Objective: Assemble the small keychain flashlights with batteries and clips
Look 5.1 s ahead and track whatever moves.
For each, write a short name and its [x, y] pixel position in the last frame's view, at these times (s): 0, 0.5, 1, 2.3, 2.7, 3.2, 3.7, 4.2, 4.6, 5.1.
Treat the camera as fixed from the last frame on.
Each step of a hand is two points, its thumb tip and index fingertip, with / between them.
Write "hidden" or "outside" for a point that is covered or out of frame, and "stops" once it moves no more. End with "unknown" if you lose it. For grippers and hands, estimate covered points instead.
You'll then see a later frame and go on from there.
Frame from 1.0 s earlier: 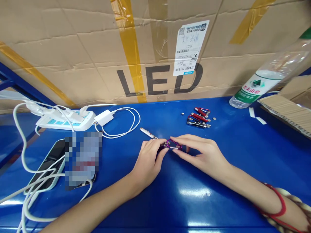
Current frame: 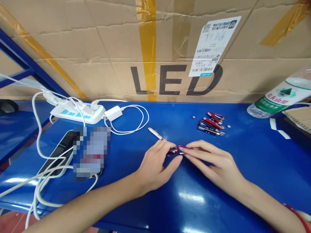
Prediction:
purple keychain flashlight: [171, 152] [176, 151] [182, 154] [183, 167] [180, 163] [179, 160] [183, 153] [185, 153] [181, 159] [183, 159]
purple carabiner clip: [182, 150] [181, 154] [184, 156] [213, 120] [208, 123] hidden hidden hidden hidden hidden
purple flashlight's metal end cap: hidden hidden hidden [186, 161] [184, 157] [182, 157] [182, 154] [183, 154] [212, 124] [200, 134]
left hand: [178, 154]/[179, 153] [175, 151]/[173, 158] [178, 155]/[176, 162] [185, 165]/[186, 163] [183, 162]/[184, 159] [182, 160]/[181, 158] [178, 156]/[181, 153] [179, 157]/[184, 157] [180, 158]/[182, 158] [183, 160]/[185, 156]
right hand: [189, 156]/[178, 151] [185, 160]/[176, 147] [187, 160]/[180, 154] [218, 125]/[215, 116] [211, 128]/[207, 126] [184, 156]/[180, 154] [183, 155]/[181, 158] [186, 156]/[184, 162] [217, 125]/[211, 124] [189, 159]/[183, 145]

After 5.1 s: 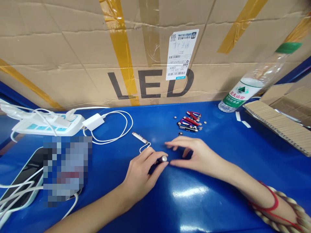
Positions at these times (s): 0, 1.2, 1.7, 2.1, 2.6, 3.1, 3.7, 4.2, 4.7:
purple keychain flashlight: [158, 162] [204, 124] [188, 130] [184, 131] stops
silver keychain flashlight: [139, 137] [139, 137] [139, 137] [139, 137] [139, 139] [159, 150] [160, 153] [161, 156] [160, 155]
silver carabiner clip: [144, 148] [144, 148] [144, 148] [144, 148] [157, 151] [170, 155] [170, 149] [172, 152] [173, 147]
silver flashlight's metal end cap: [147, 142] [147, 142] [147, 142] [147, 142] [155, 148] [164, 154] [164, 153] [166, 156] [167, 153]
left hand: [165, 161]/[167, 157] [161, 163]/[167, 152] [162, 163]/[168, 152] [155, 155]/[159, 148] [157, 159]/[159, 148] [153, 155]/[162, 147] [153, 153]/[164, 150] [158, 152]/[163, 153] [160, 156]/[163, 158]
right hand: [171, 160]/[165, 146] [204, 126]/[201, 122] [190, 131]/[188, 130] [184, 135]/[181, 133] [177, 142]/[173, 137] [165, 161]/[168, 157] [172, 152]/[168, 145] [170, 153]/[169, 154] [173, 143]/[167, 143]

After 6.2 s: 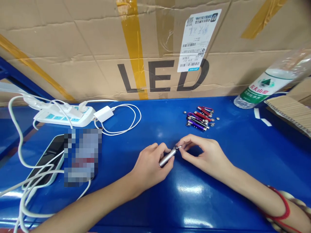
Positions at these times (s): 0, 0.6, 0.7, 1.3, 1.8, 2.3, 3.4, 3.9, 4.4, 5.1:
silver keychain flashlight: [167, 158] [167, 153] [167, 154] [170, 154] [166, 156] [166, 153] [160, 150] [160, 152] [162, 152] [167, 153]
silver carabiner clip: [180, 147] [173, 146] [168, 143] [173, 147] [174, 149] [175, 148] [172, 149] [171, 153] [171, 148] [178, 152]
silver flashlight's metal end cap: [175, 150] [175, 149] [174, 150] [175, 150] [173, 150] [175, 147] [165, 146] [167, 147] [167, 148] [172, 150]
left hand: [170, 156]/[168, 158] [170, 154]/[173, 150] [170, 155]/[173, 153] [172, 155]/[176, 153] [172, 156]/[177, 151] [172, 154]/[175, 148] [164, 153]/[165, 153] [166, 148]/[166, 155] [169, 150]/[170, 152] [173, 153]/[174, 155]
right hand: [181, 148]/[178, 148] [177, 151]/[172, 150] [177, 151]/[172, 151] [175, 150]/[173, 148] [178, 148]/[175, 147] [180, 146]/[176, 146] [182, 151]/[182, 155] [177, 156]/[168, 142] [178, 154]/[168, 143] [179, 154]/[174, 154]

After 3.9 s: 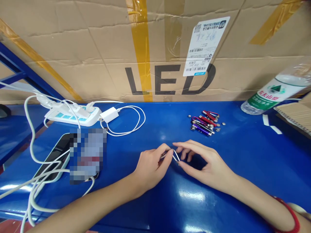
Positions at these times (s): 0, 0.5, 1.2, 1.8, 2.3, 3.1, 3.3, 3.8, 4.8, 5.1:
silver keychain flashlight: [164, 155] [166, 155] [171, 157] [171, 156] [172, 159] [177, 164] [173, 159] [172, 158] [175, 158] [173, 158]
silver carabiner clip: [176, 157] [178, 152] [184, 157] [185, 150] [187, 146] [196, 129] [217, 120] [220, 125] [219, 132] [219, 132]
silver flashlight's metal end cap: [171, 151] [171, 151] [176, 154] [178, 153] [181, 152] [188, 159] [183, 153] [182, 152] [179, 155] [193, 131]
left hand: [170, 152]/[169, 158] [173, 153]/[174, 155] [177, 157]/[177, 159] [176, 155]/[178, 152] [178, 159]/[180, 156] [181, 166]/[183, 163] [177, 158]/[178, 157] [176, 158]/[177, 156] [176, 158]/[173, 163] [177, 159]/[175, 161]
right hand: [181, 161]/[172, 145] [183, 158]/[172, 146] [183, 158]/[178, 158] [187, 152]/[181, 148] [189, 149]/[180, 143] [203, 130]/[194, 126] [222, 119]/[215, 113] [221, 126]/[222, 117] [179, 152]/[179, 157] [197, 135]/[192, 133]

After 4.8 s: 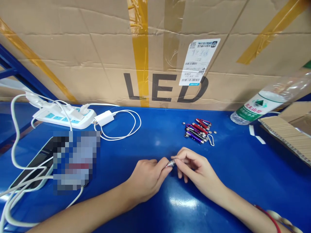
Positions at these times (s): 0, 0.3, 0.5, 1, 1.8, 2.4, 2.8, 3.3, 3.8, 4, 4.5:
silver keychain flashlight: [169, 165] [166, 166] [166, 166] [168, 167] [169, 170] [210, 130] [210, 135] [203, 134] [194, 139] stops
silver flashlight's metal end cap: [173, 162] [187, 139] [207, 130] [212, 134] hidden hidden hidden hidden hidden hidden hidden
left hand: [170, 166]/[166, 170] [171, 167]/[169, 168] [170, 166]/[171, 167] [172, 168]/[173, 167] [176, 174]/[173, 167] [165, 164]/[168, 149] [164, 164]/[169, 151] [164, 164]/[171, 154] [165, 164]/[171, 154] [165, 164]/[172, 155] [166, 164]/[173, 159]
right hand: [173, 160]/[173, 165] [190, 143]/[186, 141] [211, 131]/[208, 130] [216, 135]/[211, 135] [165, 182]/[161, 171] [208, 134]/[207, 129] [216, 136]/[208, 134] [203, 135]/[199, 129] [195, 140]/[192, 139] stops

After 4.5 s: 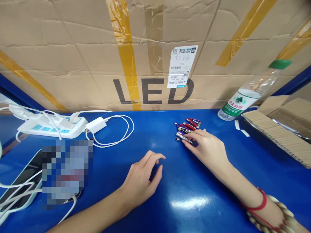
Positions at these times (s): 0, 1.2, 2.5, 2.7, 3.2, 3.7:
silver keychain flashlight: [184, 138] [152, 164] [158, 170] [159, 170] [154, 161] [158, 161]
small button battery: hidden hidden hidden hidden [197, 129] [166, 159]
left hand: [158, 165]/[165, 159] [158, 159]/[162, 159] [159, 166]/[164, 169] [160, 167]/[164, 168] [160, 162]/[159, 164] [162, 164]/[161, 163]
right hand: [185, 139]/[185, 137] [192, 137]/[185, 134] [201, 133]/[201, 133] [200, 134]/[201, 133] [197, 130]/[199, 130] [167, 162]/[166, 159]

